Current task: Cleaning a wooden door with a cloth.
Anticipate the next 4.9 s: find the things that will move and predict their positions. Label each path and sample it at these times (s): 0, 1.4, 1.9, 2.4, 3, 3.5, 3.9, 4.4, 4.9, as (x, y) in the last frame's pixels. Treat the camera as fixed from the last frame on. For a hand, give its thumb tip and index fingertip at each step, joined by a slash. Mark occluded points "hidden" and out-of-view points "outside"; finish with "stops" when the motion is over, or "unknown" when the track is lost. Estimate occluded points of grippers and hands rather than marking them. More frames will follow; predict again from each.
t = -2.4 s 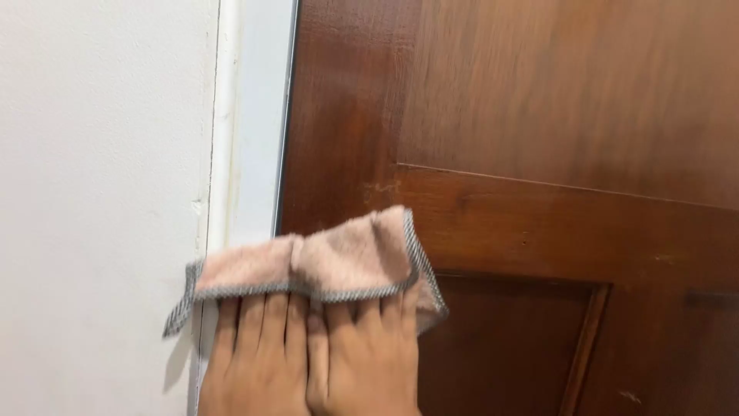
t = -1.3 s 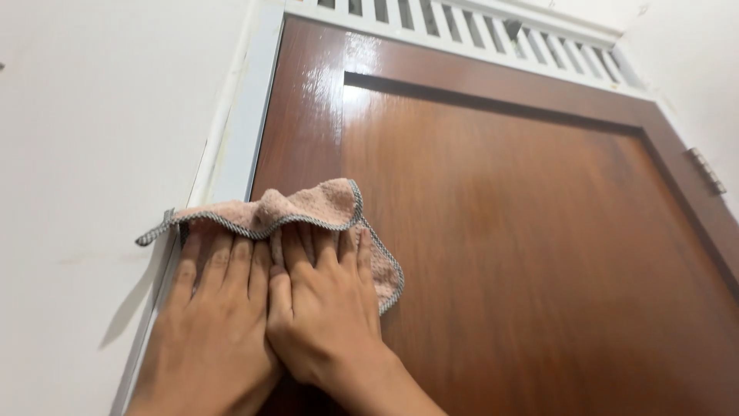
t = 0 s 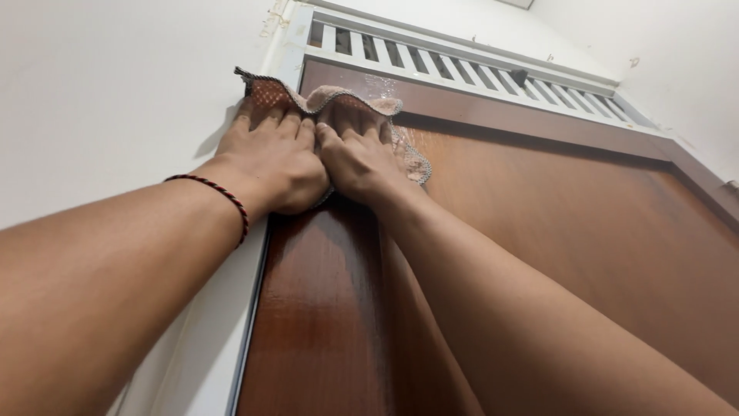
pink cloth with checkered trim: (335, 118) outside outside hidden (252, 370) (450, 303) (602, 303) outside outside
left hand: (309, 154)/(308, 113) outside outside unknown
right hand: (322, 125)/(342, 125) outside outside unknown

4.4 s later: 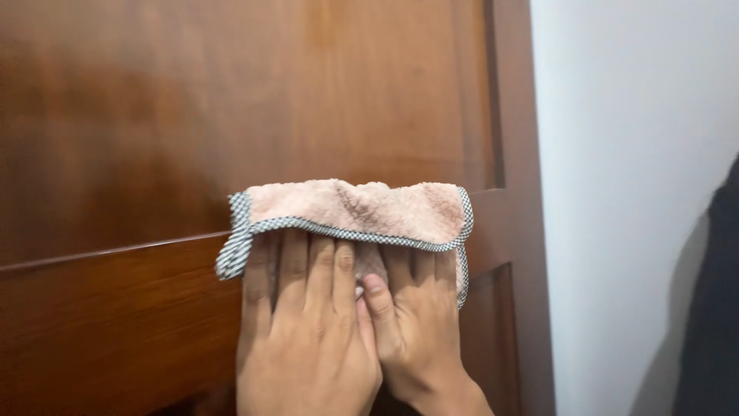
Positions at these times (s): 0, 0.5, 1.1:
pink cloth with checkered trim: (352, 220) (455, 194) (472, 203)
left hand: (368, 296)/(335, 235) (463, 253)/(443, 204) (467, 268)/(460, 211)
right hand: (367, 275)/(375, 214) (461, 236)/(454, 199) (471, 237)/(479, 205)

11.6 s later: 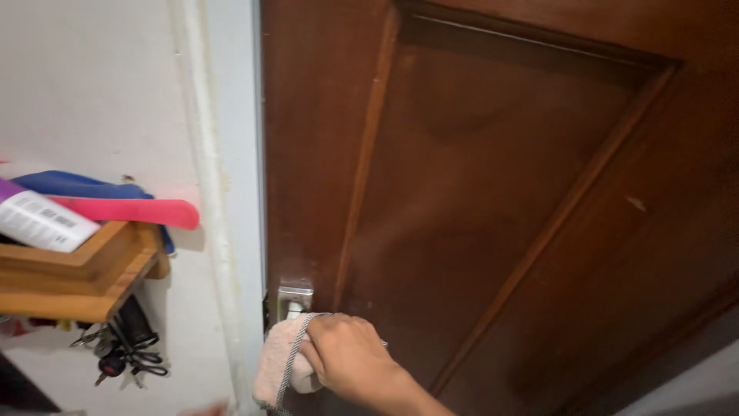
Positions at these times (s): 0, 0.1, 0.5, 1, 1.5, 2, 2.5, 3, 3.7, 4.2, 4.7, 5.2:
pink cloth with checkered trim: (289, 356) (294, 359) (317, 366) (336, 372) (317, 357) (307, 342) (336, 352) (333, 353) (312, 350) (324, 351) (346, 351) (297, 346)
right hand: (304, 345)/(321, 344) (309, 349)/(326, 347) (330, 357)/(342, 354) (350, 360)/(360, 357) (333, 349)/(338, 342) (324, 347)/(327, 333) (351, 350)/(351, 336) (344, 349)/(342, 336) (328, 353)/(326, 337) (340, 355)/(340, 342) (362, 352)/(359, 346) (320, 352)/(321, 342)

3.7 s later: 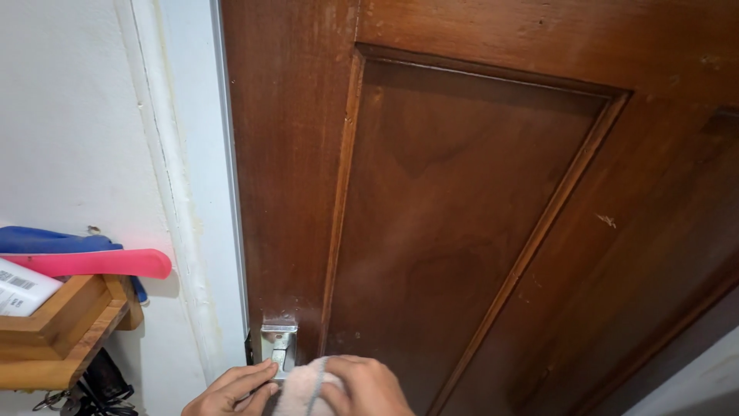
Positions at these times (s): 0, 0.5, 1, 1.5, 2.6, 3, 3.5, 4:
pink cloth with checkered trim: (306, 389) (319, 389) (340, 387) (290, 385) (314, 384) (335, 382) (305, 382) (294, 393)
right hand: (322, 391)/(319, 373) (335, 392)/(335, 378) (357, 386)/(354, 380) (314, 391)/(314, 379) (327, 388)/(328, 377) (346, 385)/(348, 375) (316, 384)/(319, 377) (312, 392)/(309, 382)

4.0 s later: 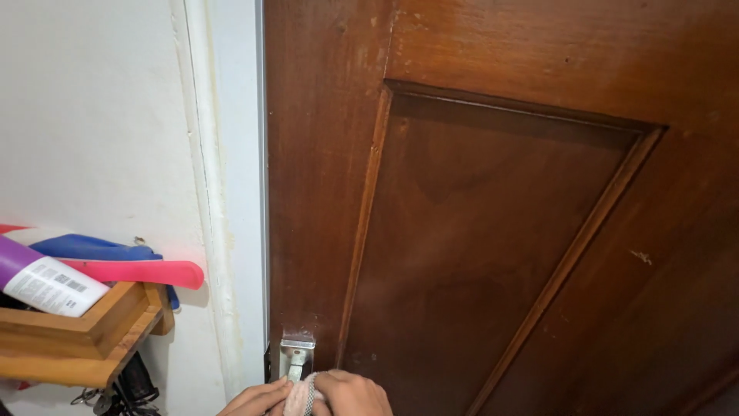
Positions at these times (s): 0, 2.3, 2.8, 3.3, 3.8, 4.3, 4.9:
pink cloth with checkered trim: (303, 398) outside (323, 404) (330, 403) (325, 399) (319, 392) (306, 394)
right hand: (320, 399)/(318, 388) (357, 391)/(326, 383) (371, 373)/(338, 369) (386, 365)/(329, 374) (378, 375)/(332, 373) (369, 375)/(328, 365) (360, 361)/(310, 353)

